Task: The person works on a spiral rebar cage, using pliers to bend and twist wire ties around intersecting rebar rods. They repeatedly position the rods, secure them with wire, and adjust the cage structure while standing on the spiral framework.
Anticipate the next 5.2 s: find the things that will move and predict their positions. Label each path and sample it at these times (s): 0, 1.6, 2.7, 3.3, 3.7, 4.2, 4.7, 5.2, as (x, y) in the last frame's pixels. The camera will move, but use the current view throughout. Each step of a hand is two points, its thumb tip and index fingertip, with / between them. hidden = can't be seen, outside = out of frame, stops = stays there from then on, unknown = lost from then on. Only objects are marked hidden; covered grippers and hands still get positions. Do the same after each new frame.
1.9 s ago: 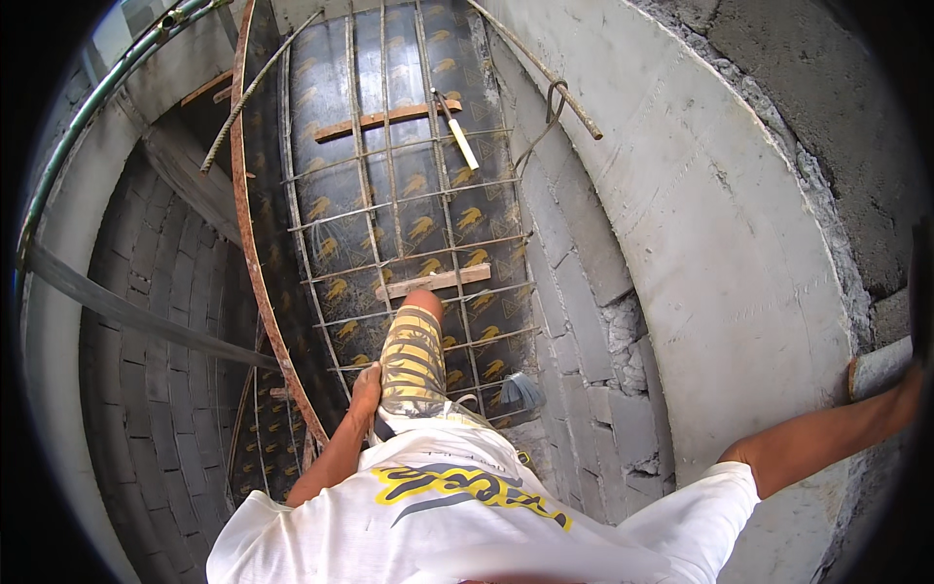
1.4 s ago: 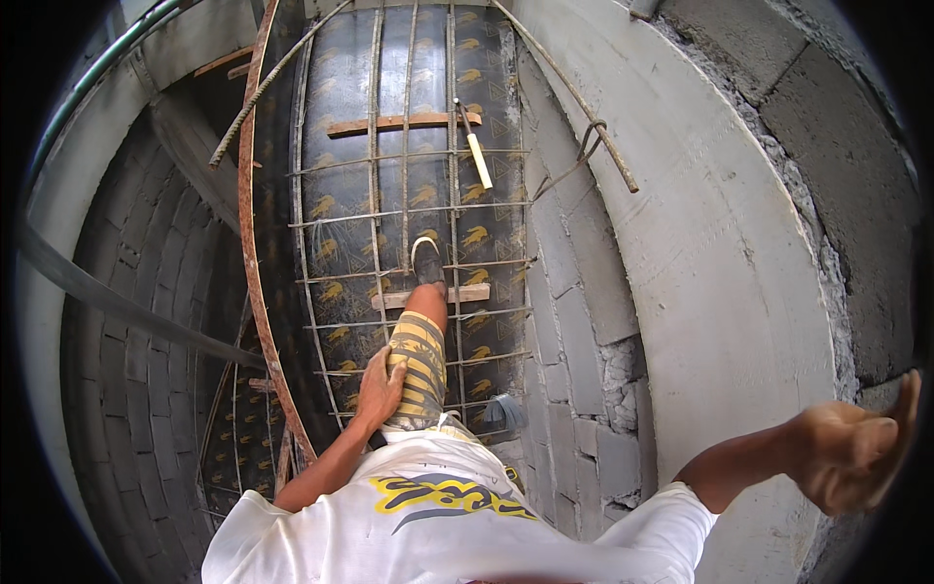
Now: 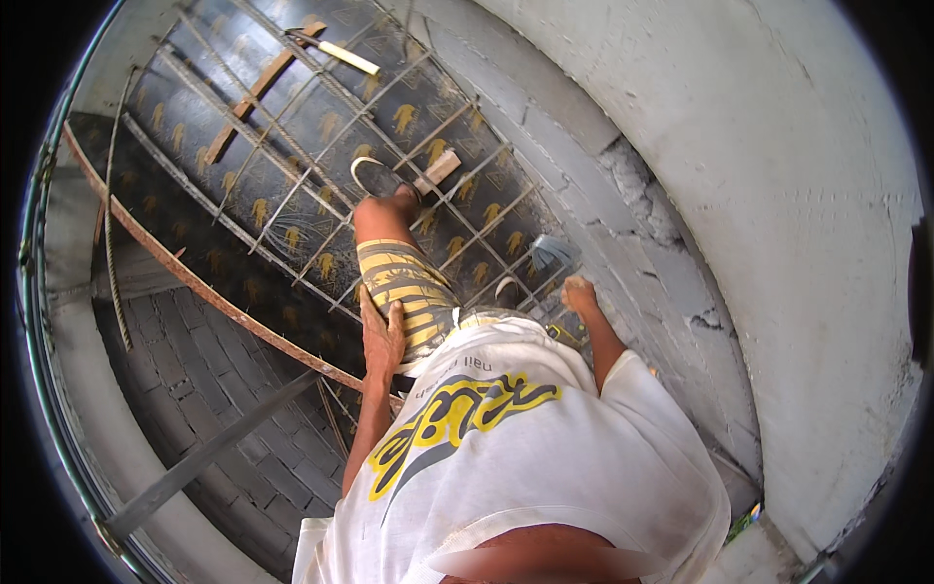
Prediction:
left hand: (395, 302)/(362, 286) (120, 276)/(127, 278) (151, 304)/(154, 303) (158, 299)/(159, 297) (150, 292)/(156, 304) (180, 334)/(191, 336) (202, 359)/(207, 362) (219, 355)/(225, 365)
right hand: (565, 283)/(562, 282) (616, 356)/(618, 353) (375, 188)/(378, 189) (396, 104)/(400, 106) (287, 80)/(296, 83) (271, 92)/(278, 95) (345, 48)/(352, 52) (316, 32)/(316, 37)

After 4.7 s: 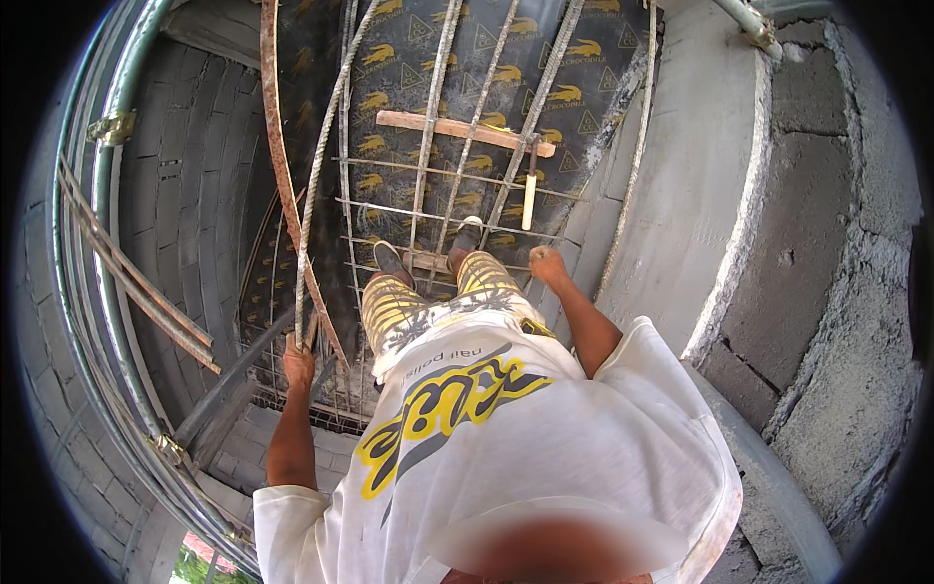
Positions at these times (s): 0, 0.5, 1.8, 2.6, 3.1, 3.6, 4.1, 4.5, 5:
short thin rebar rod: (143, 277) (143, 277) (143, 277) (106, 218) (360, 58) (509, 133) (427, 116) (384, 118) (395, 110)
left hand: (301, 342)/(296, 335) (309, 338)/(303, 336) (155, 307)/(177, 270) (167, 292)/(188, 257) (285, 187)/(319, 151) (485, 146)/(472, 146) (435, 112)/(438, 117) (376, 85)/(382, 84) (367, 50)/(377, 50)
right hand: (529, 252)/(527, 255) (535, 230)/(530, 231) (180, 228)/(196, 219) (154, 226)/(175, 229) (438, 202)/(456, 225) (509, 285)/(512, 304) (453, 224)/(453, 230) (410, 189)/(410, 197) (404, 161)/(415, 153)

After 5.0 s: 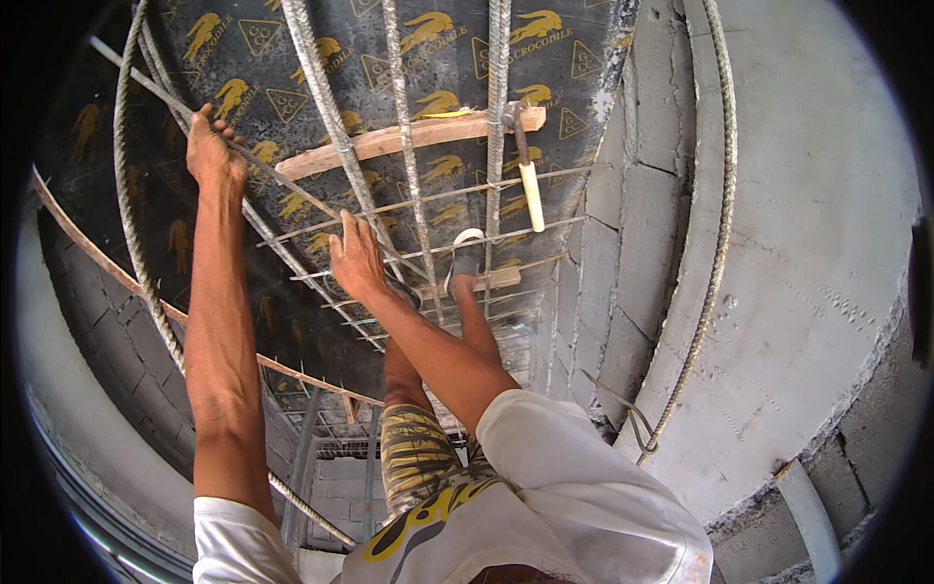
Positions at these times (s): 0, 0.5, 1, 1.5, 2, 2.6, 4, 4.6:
claw hammer with cream handle: (527, 166) (527, 166) (547, 137) (540, 195) (526, 136) (534, 134) (496, 353) (494, 366)
short thin rebar rod: (277, 177) (322, 173) (353, 161) (391, 136) (389, 110) (391, 120) (337, 152) (323, 163)
left hand: (196, 115)/(212, 104) (229, 128)/(247, 117) (278, 146)/(297, 139) (303, 138)/(306, 134) (295, 128)/(297, 124) (296, 136)/(312, 130) (271, 167)/(280, 160) (244, 191)/(250, 177)
right hand: (335, 233)/(345, 210) (525, 236)/(532, 230) (541, 140)/(550, 135) (527, 165)/(526, 182) (540, 98)/(534, 101) (545, 100)/(547, 104) (494, 316)/(503, 309) (497, 341)/(503, 314)

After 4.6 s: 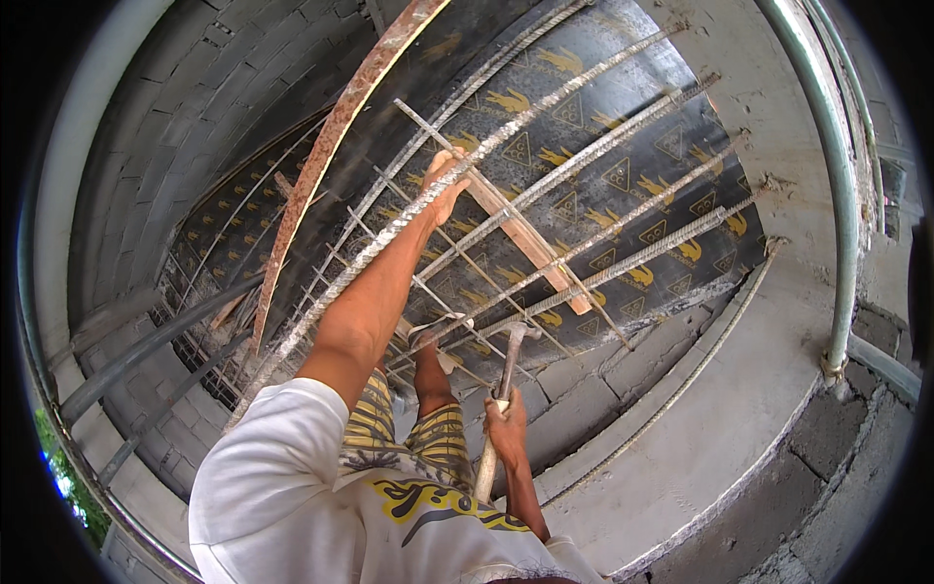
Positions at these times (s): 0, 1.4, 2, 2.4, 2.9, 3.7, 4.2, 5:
claw hammer with cream handle: (501, 409) (474, 98) (468, 93) (464, 112) (459, 107) (405, 101) (468, 123) (528, 414)
short thin rebar rod: (518, 220) (511, 197) (512, 198) (522, 213) (522, 217) (517, 209) (519, 215) (523, 201)
left hand: (459, 158)/(466, 154) (475, 142)/(465, 131) (465, 143)/(472, 132) (481, 148)/(469, 133) (485, 153)/(468, 134) (482, 152)/(469, 137) (481, 155)/(465, 140) (470, 129)/(472, 137)
right hand: (487, 398)/(498, 387) (454, 116)/(477, 85) (422, 96)/(402, 71) (407, 100)/(391, 74) (416, 107)/(385, 82) (400, 111)/(394, 68) (418, 114)/(403, 80) (517, 405)/(537, 391)

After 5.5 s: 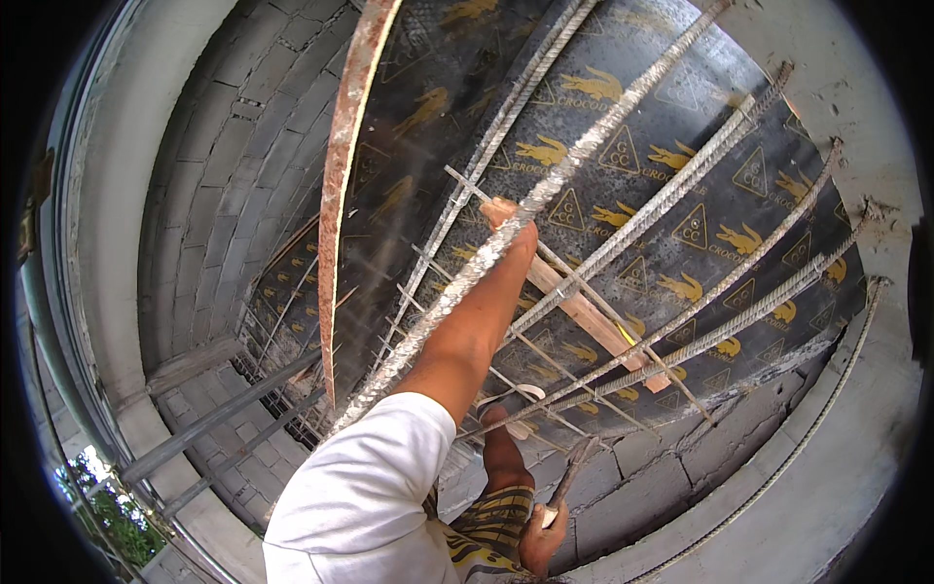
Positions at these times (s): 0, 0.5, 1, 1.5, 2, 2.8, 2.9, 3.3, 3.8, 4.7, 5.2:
claw hammer with cream handle: (549, 511) (541, 509) (513, 508) (508, 501) (504, 499) (514, 499) (526, 493) (622, 425) (621, 414) (612, 377) (628, 464)
short thin rebar rod: (584, 286) (595, 315) (593, 299) (581, 323) (586, 313) stops
left hand: (507, 202)/(502, 210) (477, 200)/(468, 208) (483, 196)/(469, 200) (453, 221)/(455, 229) (458, 203)/(467, 199) (483, 203)/(476, 209) (484, 204)/(475, 211) (489, 204)/(476, 211) (499, 311)/(483, 303) (472, 477)/(458, 432) (504, 424)/(490, 383)
right hand: (538, 508)/(557, 498) (531, 499)/(537, 503) (504, 496)/(502, 503) (501, 492)/(499, 497) (496, 492)/(493, 498) (505, 490)/(501, 497) (519, 483)/(514, 489) (621, 413)/(607, 406) (626, 383)/(620, 390) (622, 353)/(616, 361) (612, 452)/(617, 445)

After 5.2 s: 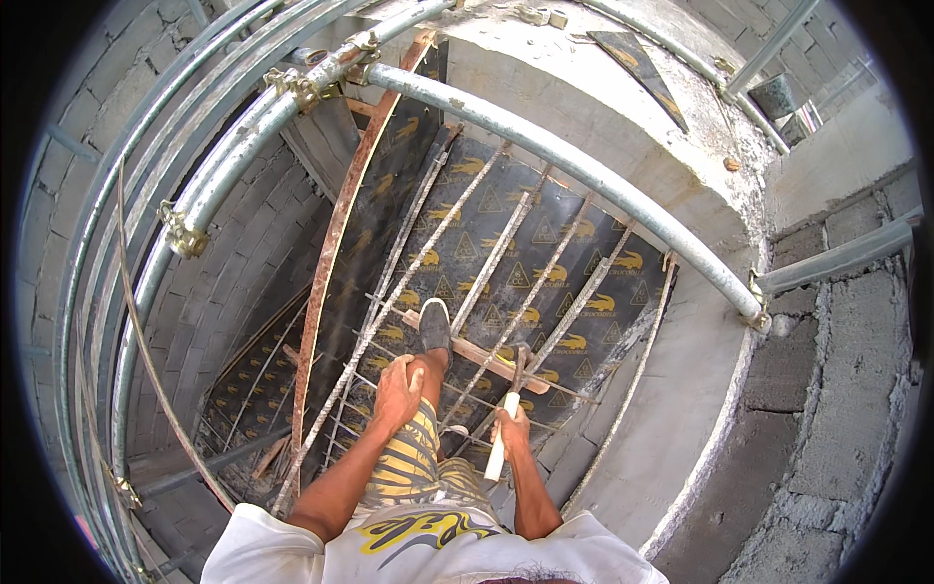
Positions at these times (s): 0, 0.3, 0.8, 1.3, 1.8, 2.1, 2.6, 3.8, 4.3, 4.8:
claw hammer with cream handle: (509, 409) (579, 292) (633, 121) (635, 129) (619, 144) stops
yellow and black tape measure: hidden hidden hidden hidden hidden hidden (530, 515) (532, 412) (573, 296) (446, 247)
left hand: (419, 372)/(409, 358) (421, 363)/(412, 349) (422, 371)/(410, 355) (386, 470)/(386, 470) (371, 487)/(374, 486) (365, 478)/(371, 477) (357, 448)/(362, 445) (471, 398)/(467, 396) (425, 341)/(428, 353) (446, 353)/(443, 347)
right hand: (498, 407)/(502, 406) (548, 333)/(581, 296) (628, 117)/(630, 121) (635, 142)/(654, 138) (513, 421)/(513, 411) (521, 473)/(514, 484) (512, 513)/(516, 514) (521, 418)/(519, 392) (568, 302)/(571, 300) (441, 250)/(445, 249)

